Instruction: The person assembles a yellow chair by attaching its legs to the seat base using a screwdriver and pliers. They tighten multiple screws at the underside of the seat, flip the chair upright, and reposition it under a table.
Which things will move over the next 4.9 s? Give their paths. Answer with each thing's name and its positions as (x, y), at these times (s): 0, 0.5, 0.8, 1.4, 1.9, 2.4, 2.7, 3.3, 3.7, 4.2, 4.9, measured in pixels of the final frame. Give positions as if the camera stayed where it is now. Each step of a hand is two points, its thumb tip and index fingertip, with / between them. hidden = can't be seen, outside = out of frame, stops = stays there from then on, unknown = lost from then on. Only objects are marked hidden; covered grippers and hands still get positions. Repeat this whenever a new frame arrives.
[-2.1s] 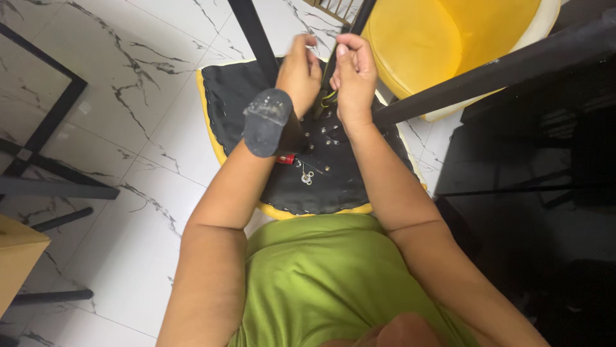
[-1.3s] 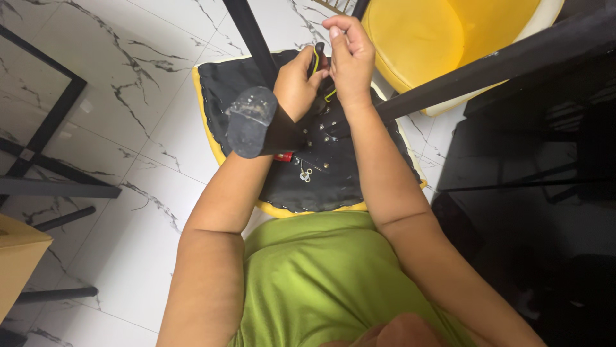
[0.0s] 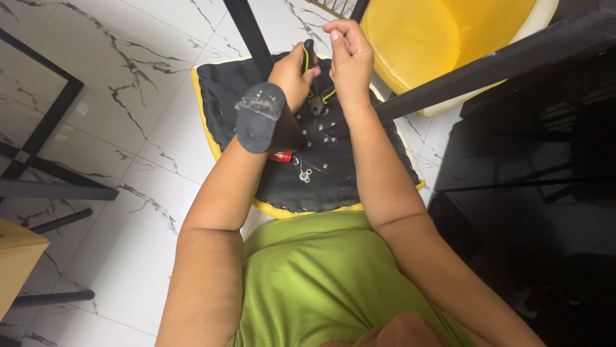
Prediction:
pliers with black and yellow handles: (318, 93) (317, 91) (316, 93) (324, 94) (330, 95) (315, 137) (313, 128) (379, 146) (374, 145) (353, 156) (364, 165)
left hand: (319, 70)/(311, 60) (305, 74)/(305, 57) (301, 74)/(304, 76) (293, 53)/(300, 111) (292, 40)/(314, 72) (309, 102)/(314, 102) (303, 89)/(309, 83) (299, 89)/(301, 91) (301, 89)/(302, 90) (301, 90)/(305, 91) (303, 87)/(307, 89)
right hand: (335, 31)/(327, 31) (313, 68)/(295, 36) (317, 65)/(296, 45) (314, 60)/(304, 39) (357, 67)/(362, 31) (328, 141)/(319, 129) (334, 156)/(319, 143) (402, 160)/(405, 149) (400, 159)/(403, 149) (388, 164)/(388, 155) (384, 181)/(371, 154)

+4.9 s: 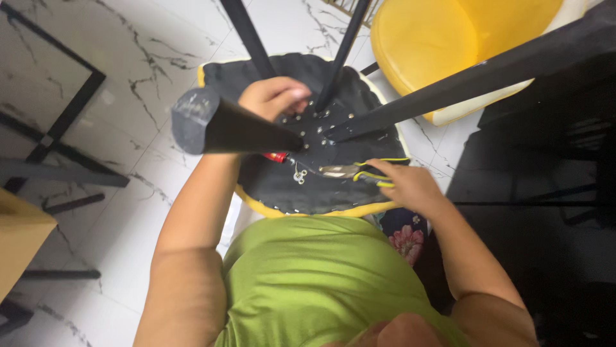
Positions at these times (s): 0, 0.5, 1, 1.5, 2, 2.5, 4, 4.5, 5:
pliers with black and yellow handles: (363, 173) (422, 150) (421, 156) (352, 172) (346, 178) stops
small red Skittles tube: (275, 157) (275, 157) (278, 152) (271, 154) (254, 141) (257, 160) (251, 158) (274, 166) (280, 167)
left hand: (298, 92)/(304, 94) (260, 165)/(272, 111) (274, 163)/(281, 138) (274, 166)/(278, 143) (263, 149)/(259, 129) (271, 168)/(270, 157) (261, 164)/(258, 153) (280, 174)/(279, 161) (285, 174)/(283, 162)
right hand: (383, 190)/(371, 161) (422, 167)/(419, 140) (423, 172)/(418, 149) (368, 191)/(366, 163) (306, 184)/(289, 174) (297, 175)/(290, 170) (302, 175)/(292, 172) (305, 171)/(299, 166) (295, 165)/(285, 161)

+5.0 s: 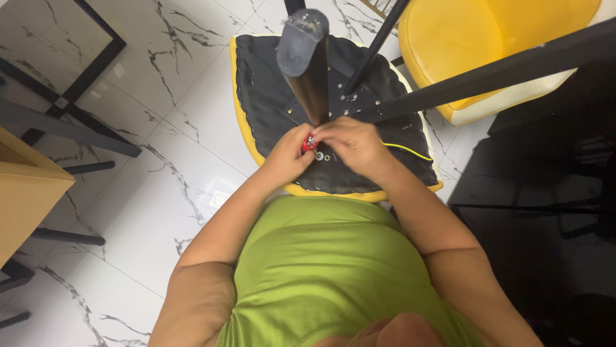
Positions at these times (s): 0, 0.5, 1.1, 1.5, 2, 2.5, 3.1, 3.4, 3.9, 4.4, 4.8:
small red Skittles tube: (309, 143) (296, 135) (307, 144) (302, 140) (295, 136) (299, 144) (290, 137) (298, 140) (299, 145) (294, 138) (297, 140)
wide silver washer: (320, 155) (318, 157) (315, 152) (313, 150) (311, 146) (318, 149) (327, 153) (331, 154) hidden hidden hidden
left hand: (311, 151)/(311, 139) (303, 142)/(301, 131) (309, 156)/(311, 141) (312, 155)/(314, 140) (304, 145)/(301, 134) (307, 153)/(307, 139) (301, 144)/(298, 134) (303, 150)/(304, 139) (305, 153)/(308, 140) (304, 147)/(304, 136) (304, 149)/(304, 137)
right hand: (327, 140)/(319, 135) (319, 163)/(314, 153) (329, 143)/(326, 137) (318, 151)/(307, 145) (329, 166)/(328, 158) (311, 142)/(309, 135) (329, 156)/(309, 145) (332, 157)/(325, 151) (313, 147)/(304, 140) (323, 159)/(318, 147) (316, 157)/(318, 152)

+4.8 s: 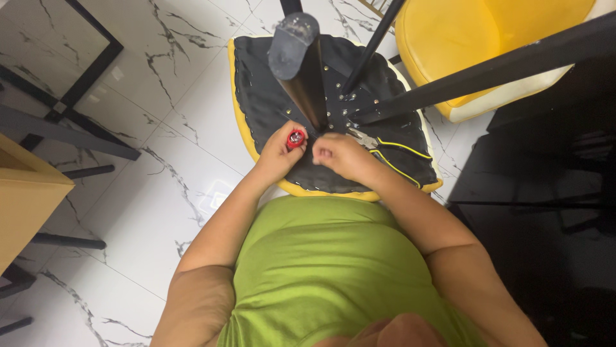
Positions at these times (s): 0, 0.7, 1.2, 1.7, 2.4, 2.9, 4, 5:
yellow chair with black underside and legs: (333, 112) (333, 112) (333, 112) (333, 112) (333, 112) (371, 109) (379, 105) (375, 102)
pliers with black and yellow handles: (384, 151) (384, 151) (384, 151) (384, 151) (392, 147) (498, 103) (494, 124) (478, 133)
small red Skittles tube: (295, 140) (290, 137) (293, 138) (302, 143) (331, 144) (319, 132) (287, 115) (285, 128)
left hand: (302, 148)/(303, 137) (301, 144)/(300, 134) (298, 147)/(300, 135) (316, 148)/(311, 139) (355, 143)/(341, 140) (341, 121)/(326, 124) (317, 109)/(307, 95) (304, 124)/(299, 126)
right hand: (314, 157)/(317, 152) (331, 141)/(321, 134) (319, 143)/(318, 137) (327, 143)/(319, 133) (389, 162)/(393, 137) (501, 94)/(499, 53) (465, 121)/(462, 89) (471, 135)/(474, 109)

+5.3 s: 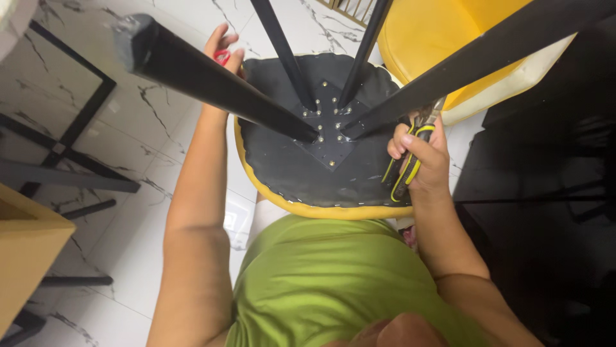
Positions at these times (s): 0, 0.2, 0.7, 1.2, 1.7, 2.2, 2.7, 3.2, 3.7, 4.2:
yellow chair with black underside and legs: (327, 121) (325, 124) (316, 125) (309, 133) (306, 134) (295, 140) (315, 138) (312, 138) (313, 129) (319, 129)
pliers with black and yellow handles: (417, 143) (422, 162) (281, 140) (397, 107) (435, 97) (435, 147) (355, 192) (308, 180) stops
small red Skittles tube: (222, 59) (248, 55) (255, 55) (251, 46) (257, 102) (257, 134) (253, 142) (240, 139) (253, 101) (274, 75)
left hand: (240, 51)/(224, 26) (259, 36)/(258, 15) (269, 35)/(269, 34) (278, 33)/(266, 39) (286, 96)/(266, 92) (285, 125)/(272, 120) (286, 145)/(272, 135) (263, 140)/(259, 134) (264, 80)/(266, 77) (288, 74)/(294, 54)
right hand: (406, 137)/(417, 112) (413, 153)/(433, 125) (262, 141)/(280, 102) (363, 104)/(383, 82) (411, 90)/(436, 63) (414, 137)/(435, 112) (349, 199)/(349, 176) (310, 170)/(300, 166) (294, 114)/(292, 112) (294, 113)/(295, 112)

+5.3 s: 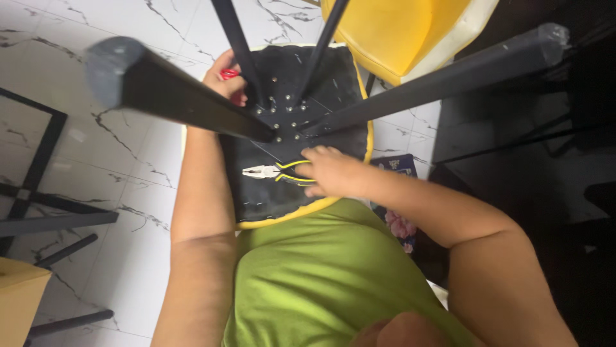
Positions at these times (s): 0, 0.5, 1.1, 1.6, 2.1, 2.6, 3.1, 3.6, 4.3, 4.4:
pliers with black and yellow handles: (285, 173) (320, 138) (278, 86) (267, 83) (259, 87) (261, 82) (264, 82) (265, 89) hidden hidden
small red Skittles tube: (231, 82) (237, 81) (236, 93) (236, 95) (247, 91) (243, 96) stops
left hand: (243, 82)/(239, 50) (247, 85)/(242, 53) (246, 95)/(241, 66) (249, 105)/(251, 78) (239, 88)/(244, 81) (256, 106)/(259, 85) (252, 108)/(249, 78) (251, 107)/(252, 80) (254, 107)/(249, 75) (252, 107)/(247, 76)
right hand: (308, 186)/(303, 169) (359, 148)/(360, 142) (299, 85)/(288, 68) (290, 77)/(277, 64) (277, 80)/(251, 66) (281, 78)/(266, 61) (289, 82)/(269, 65) (282, 81)/(259, 61) (288, 113)/(279, 84) (297, 122)/(292, 97)

